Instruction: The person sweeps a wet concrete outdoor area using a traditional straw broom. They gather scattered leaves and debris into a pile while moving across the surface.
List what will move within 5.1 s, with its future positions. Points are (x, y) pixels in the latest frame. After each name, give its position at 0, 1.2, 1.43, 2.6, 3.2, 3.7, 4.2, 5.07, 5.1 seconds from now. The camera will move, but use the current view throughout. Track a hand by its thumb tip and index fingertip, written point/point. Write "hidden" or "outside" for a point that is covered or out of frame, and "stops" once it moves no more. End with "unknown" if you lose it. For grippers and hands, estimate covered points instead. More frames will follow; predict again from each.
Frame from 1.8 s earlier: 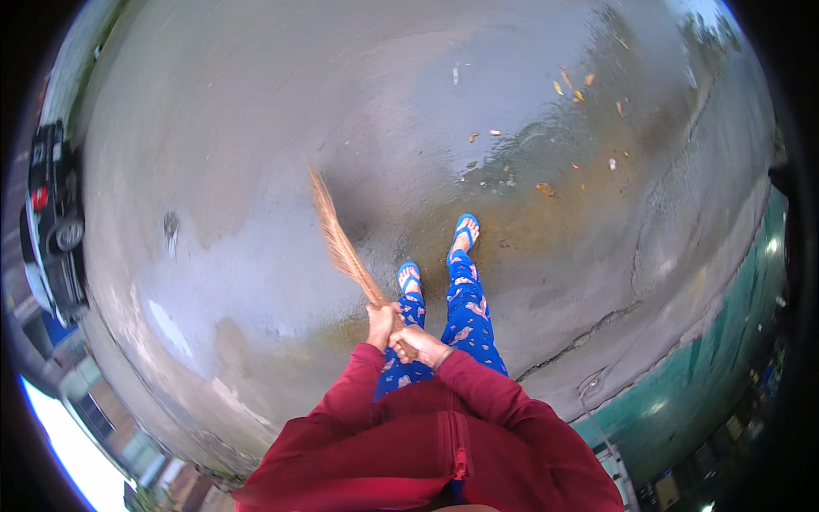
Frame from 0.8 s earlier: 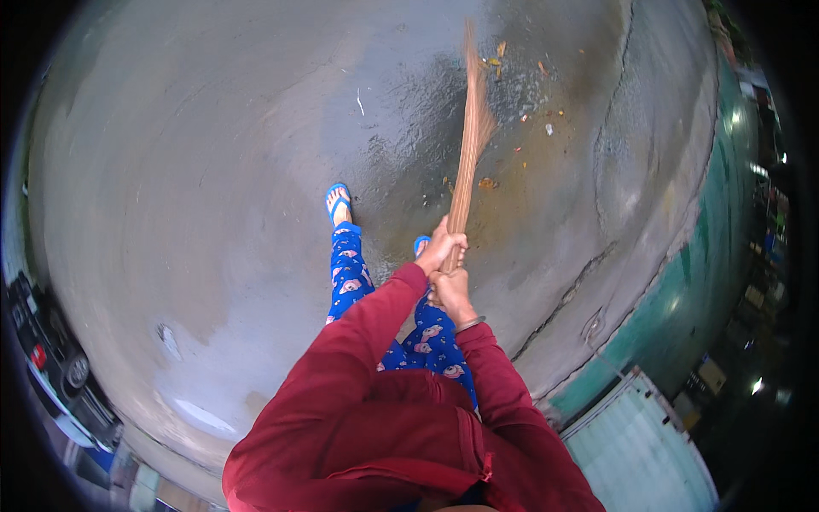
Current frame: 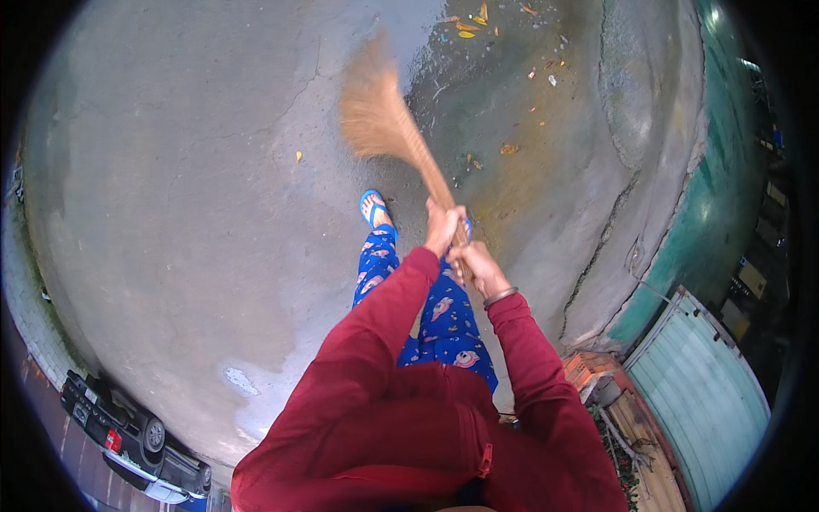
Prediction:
straw broom: (407, 138) (400, 51) (284, 120) (555, 42) outside (497, 29) (469, 157) (476, 143) (483, 145)
left hand: (454, 212)/(445, 203) (432, 148)/(400, 116) (368, 195)/(350, 188) (459, 102)/(471, 81) outside (379, 72)/(374, 72) (403, 135)/(397, 133) (412, 150)/(402, 147) (416, 145)/(406, 142)
right hand: (446, 257)/(451, 258) (407, 195)/(408, 200) (371, 245)/(376, 247) (398, 100)/(400, 103) outside (314, 57)/(315, 58) (382, 93)/(382, 91) (389, 92)/(386, 91) (394, 91)/(390, 90)

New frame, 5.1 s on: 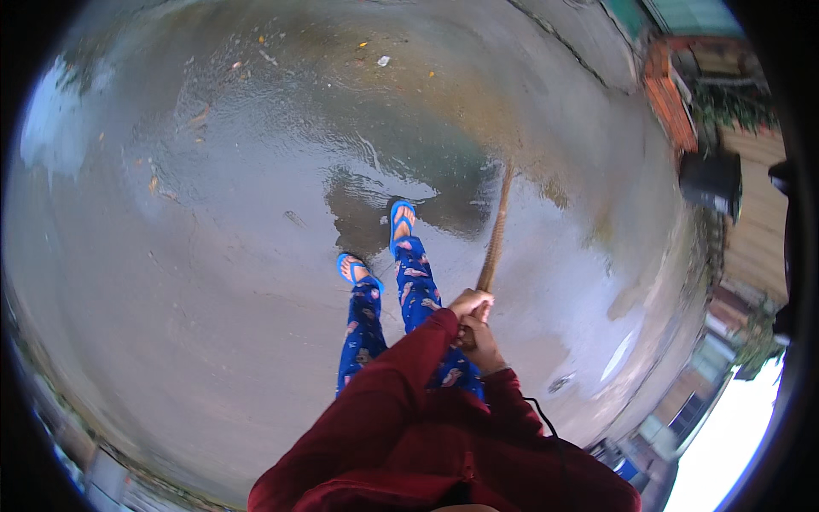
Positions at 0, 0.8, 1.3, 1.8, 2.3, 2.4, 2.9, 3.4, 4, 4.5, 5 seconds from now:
straw broom: (495, 243) (515, 140) (325, 87) (462, 62) (150, 105) (144, 97) (299, 87) (121, 155) (132, 141) (211, 248) (97, 121)
left hand: (486, 301)/(482, 308) (518, 212)/(514, 216) (361, 139)/(360, 143) (469, 130)/(466, 136) (190, 128)/(189, 134) (193, 122)/(194, 129) (301, 160)/(310, 166) (161, 151)/(165, 153) (173, 142)/(175, 144) (254, 195)/(259, 196) (132, 81)/(135, 85)
right hand: (452, 324)/(449, 324) (496, 243)/(491, 241) (368, 179)/(369, 186) (435, 145)/(434, 148) (184, 160)/(188, 162) (189, 157)/(195, 159) (269, 207)/(268, 211) (157, 181)/(163, 181) (172, 169)/(175, 170) (240, 168)/(244, 163) (145, 78)/(148, 76)

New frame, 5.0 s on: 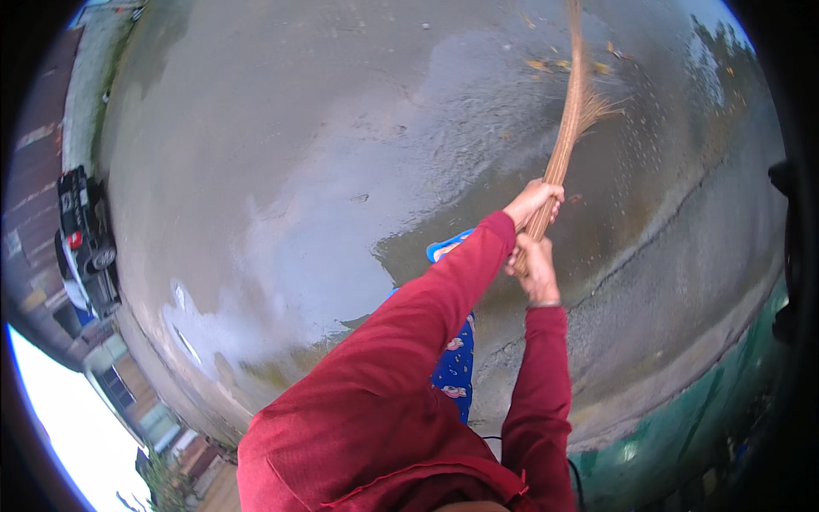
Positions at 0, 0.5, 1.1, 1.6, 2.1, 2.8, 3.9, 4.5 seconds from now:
straw broom: (568, 128) (330, 265) (391, 141) (432, 120) (322, 94) (406, 14) outside outside
left hand: (558, 202)/(554, 198) (368, 289)/(365, 294) (417, 217)/(407, 206) (467, 189)/(462, 193) (351, 157)/(350, 156) (405, 83)/(408, 79) outside outside
right hand: (517, 243)/(518, 245) (363, 325)/(368, 326) (398, 283)/(400, 285) (442, 227)/(446, 229) (321, 204)/(326, 207) (356, 121)/(357, 126) outside outside

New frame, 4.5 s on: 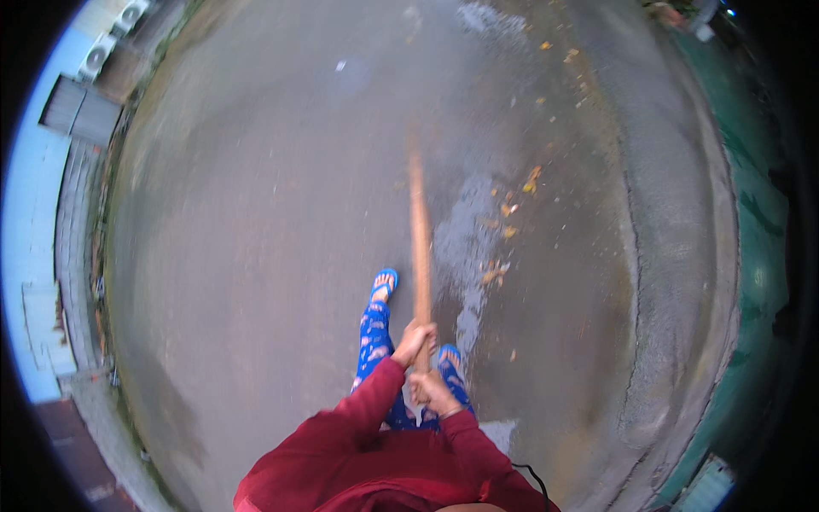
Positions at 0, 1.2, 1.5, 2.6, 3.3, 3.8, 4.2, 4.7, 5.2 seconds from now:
straw broom: (421, 256) (431, 394) (430, 345) (411, 179) (448, 375) (487, 245) (503, 130) (556, 389) (573, 358)
left hand: (434, 329)/(430, 333) (374, 387)/(369, 382) (373, 339)/(367, 337) (350, 192)/(345, 193) (377, 157)/(386, 164) (279, 99)/(287, 104) (348, 83)/(364, 86) (400, 121)/(412, 127) (429, 126)/(434, 133)
right hand: (410, 377)/(413, 382) (352, 357)/(346, 355) (357, 310)/(353, 306) (318, 175)/(317, 176) (389, 333)/(386, 330) (393, 216)/(392, 220) (436, 165)/(435, 171) (493, 371)/(488, 375) (532, 319)/(529, 326)

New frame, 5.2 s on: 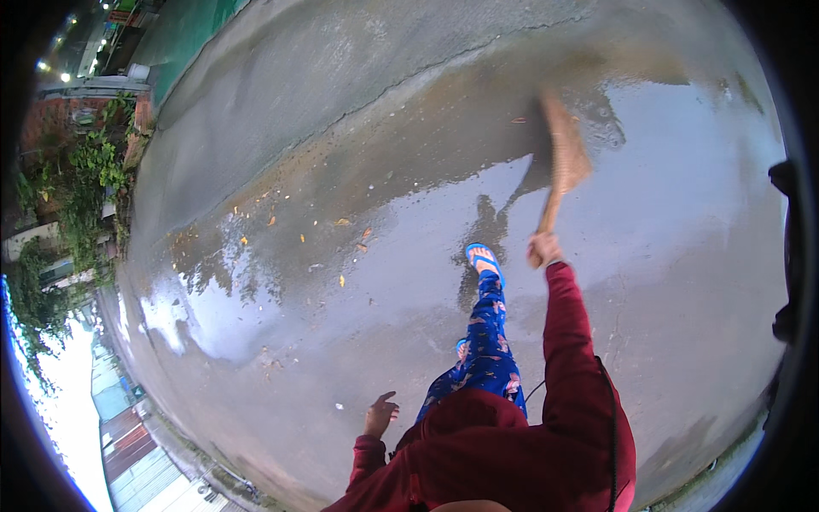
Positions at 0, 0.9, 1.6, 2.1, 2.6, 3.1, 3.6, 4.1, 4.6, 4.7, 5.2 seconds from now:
straw broom: (561, 173) (582, 161) (454, 187) (561, 116) (350, 265) (362, 286) (291, 326) (347, 314) (284, 368) (294, 368) (383, 399)
left hand: (391, 404)/(393, 393) (366, 384)/(367, 373) (368, 367)/(369, 352) (373, 431)/(372, 418) (373, 416)/(371, 409) (410, 327)/(411, 323) (318, 335)/(324, 338) (380, 351)/(384, 350) (316, 370)/(318, 370) (327, 382)/(329, 381) (411, 414)/(412, 417)
right hand: (531, 241)/(538, 240) (568, 237)/(565, 241) (558, 281)/(550, 266) (550, 169)/(547, 174) (383, 324)/(389, 324) (387, 384)/(394, 381) (319, 370)/(323, 371) (364, 386)/(366, 389) (325, 404)/(329, 401) (336, 418)/(340, 416) (380, 437)/(382, 438)

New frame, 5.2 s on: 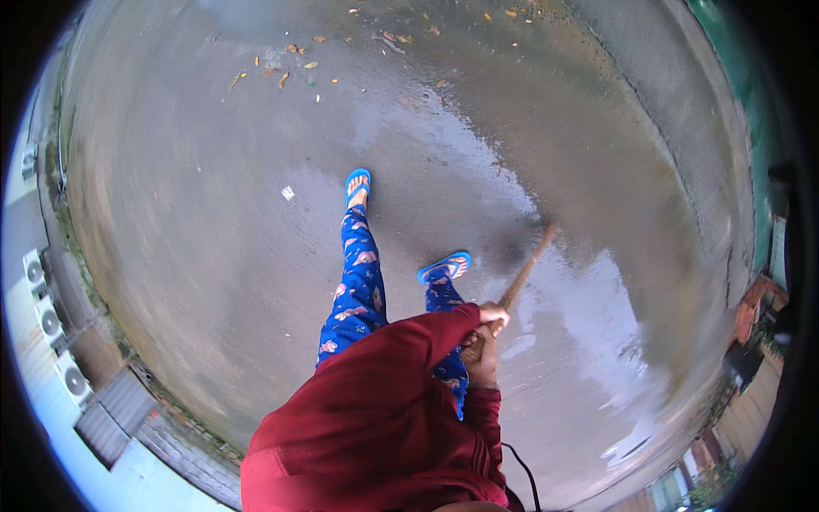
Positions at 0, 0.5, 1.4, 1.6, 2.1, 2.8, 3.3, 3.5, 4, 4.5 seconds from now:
straw broom: (518, 284) (325, 82) (312, 51) (323, 45) (475, 169) (459, 24) (491, 73) (389, 16) (497, 42) (474, 9)
left hand: (506, 320)/(501, 323) (321, 124)/(323, 127) (319, 92)/(320, 92) (334, 95)/(328, 81) (429, 185)/(419, 187) (407, 95)/(396, 97) (442, 89)/(435, 90) (336, 46)/(332, 50) (451, 93)/(449, 97) (435, 31)/(435, 38)
right hand: (475, 324)/(476, 327) (287, 153)/(286, 159) (285, 119)/(287, 125) (304, 135)/(307, 141) (400, 160)/(392, 166) (356, 102)/(358, 103) (396, 80)/(392, 83) (308, 63)/(316, 62) (405, 78)/(407, 83) (399, 33)/(401, 38)

